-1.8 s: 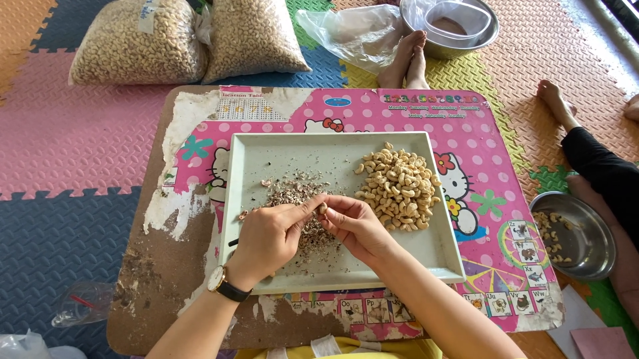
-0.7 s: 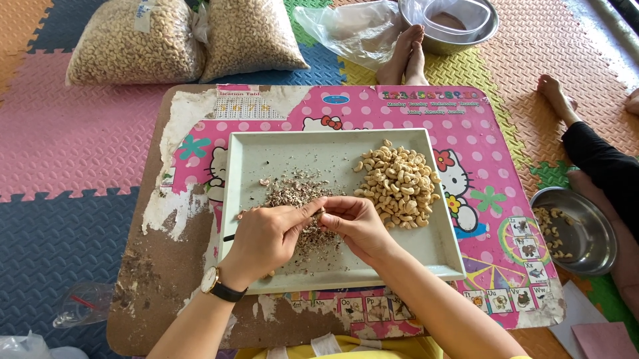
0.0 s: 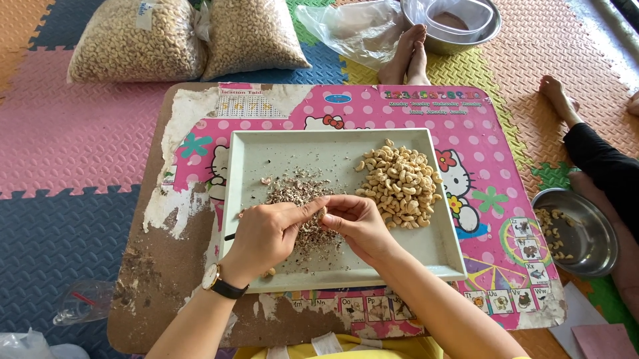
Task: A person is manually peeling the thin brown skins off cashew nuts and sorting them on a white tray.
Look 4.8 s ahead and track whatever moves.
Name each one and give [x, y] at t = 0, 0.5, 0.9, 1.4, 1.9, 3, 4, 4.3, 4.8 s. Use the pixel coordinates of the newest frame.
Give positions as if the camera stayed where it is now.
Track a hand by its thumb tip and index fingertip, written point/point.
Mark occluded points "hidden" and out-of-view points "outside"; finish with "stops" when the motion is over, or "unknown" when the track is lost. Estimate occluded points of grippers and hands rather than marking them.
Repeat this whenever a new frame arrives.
left hand: [307, 212]/[322, 206] [308, 207]/[325, 191] [310, 212]/[326, 196] [308, 211]/[325, 199] [311, 213]/[329, 192] [307, 209]/[322, 192] stops

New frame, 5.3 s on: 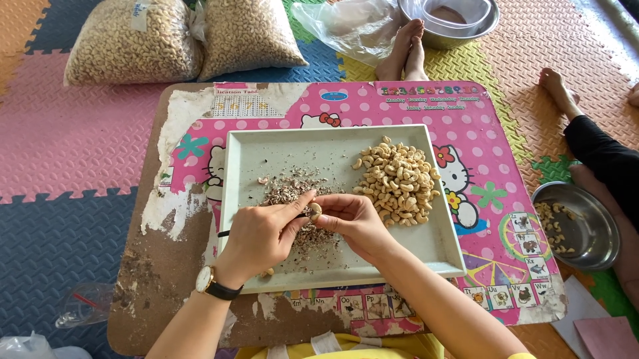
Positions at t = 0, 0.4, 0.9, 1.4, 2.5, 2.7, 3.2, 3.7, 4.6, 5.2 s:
left hand: [305, 213]/[316, 189] [304, 210]/[317, 187] [309, 215]/[325, 188] [303, 212]/[320, 194] [311, 218]/[329, 191] [310, 216]/[328, 191] [309, 215]/[326, 195] [304, 208]/[321, 186] [311, 214]/[327, 189] [302, 208]/[316, 196]
right hand: [317, 220]/[315, 202] [327, 212]/[315, 198] [330, 207]/[321, 199] [330, 207]/[322, 201] [328, 209]/[324, 204] [328, 209]/[324, 204] [327, 211]/[320, 209] [334, 204]/[327, 198] [331, 208]/[326, 200] [328, 211]/[320, 199]

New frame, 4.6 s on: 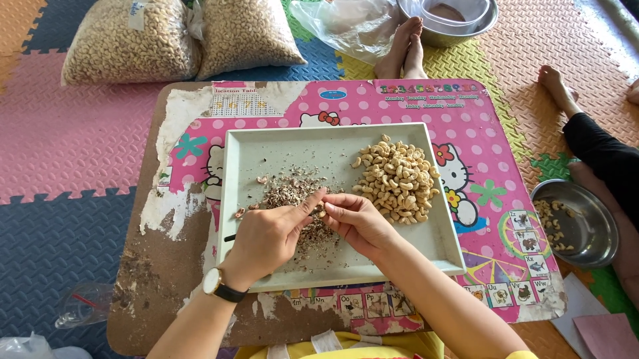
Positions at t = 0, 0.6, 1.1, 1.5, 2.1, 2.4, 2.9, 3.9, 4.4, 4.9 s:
small black-handled peeling knife: [230, 238] [227, 236] [233, 237] [233, 238] [228, 235] [226, 236] [228, 238] [234, 243] [227, 234] [241, 248]
left hand: [311, 214]/[326, 189] [302, 208]/[315, 195] [311, 214]/[330, 192] [312, 217]/[332, 194] [304, 215]/[325, 198] [301, 211]/[316, 203] [316, 216]/[332, 199] [311, 217]/[332, 190] [305, 213]/[325, 192] [314, 216]/[334, 189]

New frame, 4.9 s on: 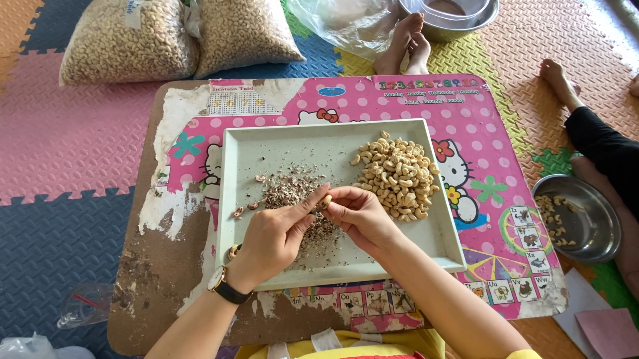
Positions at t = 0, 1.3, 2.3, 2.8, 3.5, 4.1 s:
cashew nut: [326, 201] [325, 198] [326, 197] [327, 200] [328, 205] [327, 215]
right hand: [330, 205]/[329, 195] [327, 203]/[328, 193] [327, 202]/[328, 192] [325, 204]/[330, 194] [328, 206]/[332, 202] [333, 210]/[335, 221]

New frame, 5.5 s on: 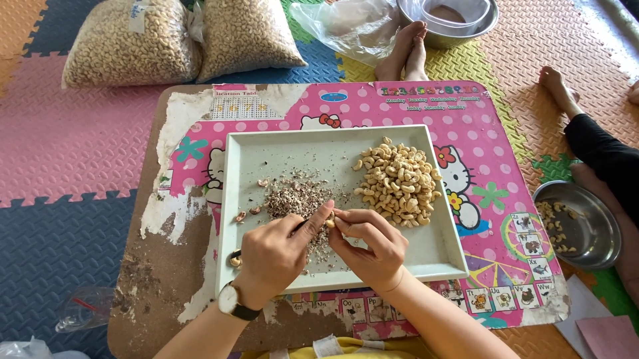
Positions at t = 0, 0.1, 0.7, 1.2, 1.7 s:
cashew nut: [329, 222] [328, 223] [327, 221] [330, 209] [337, 203]
left hand: [307, 226]/[329, 204] [312, 231]/[330, 203] [304, 226]/[326, 201] [309, 229]/[324, 198] [313, 230]/[324, 190]
right hand: [334, 227]/[341, 226] [334, 228]/[340, 226] [333, 227]/[338, 224] [332, 222]/[342, 216] [345, 204]/[336, 195]

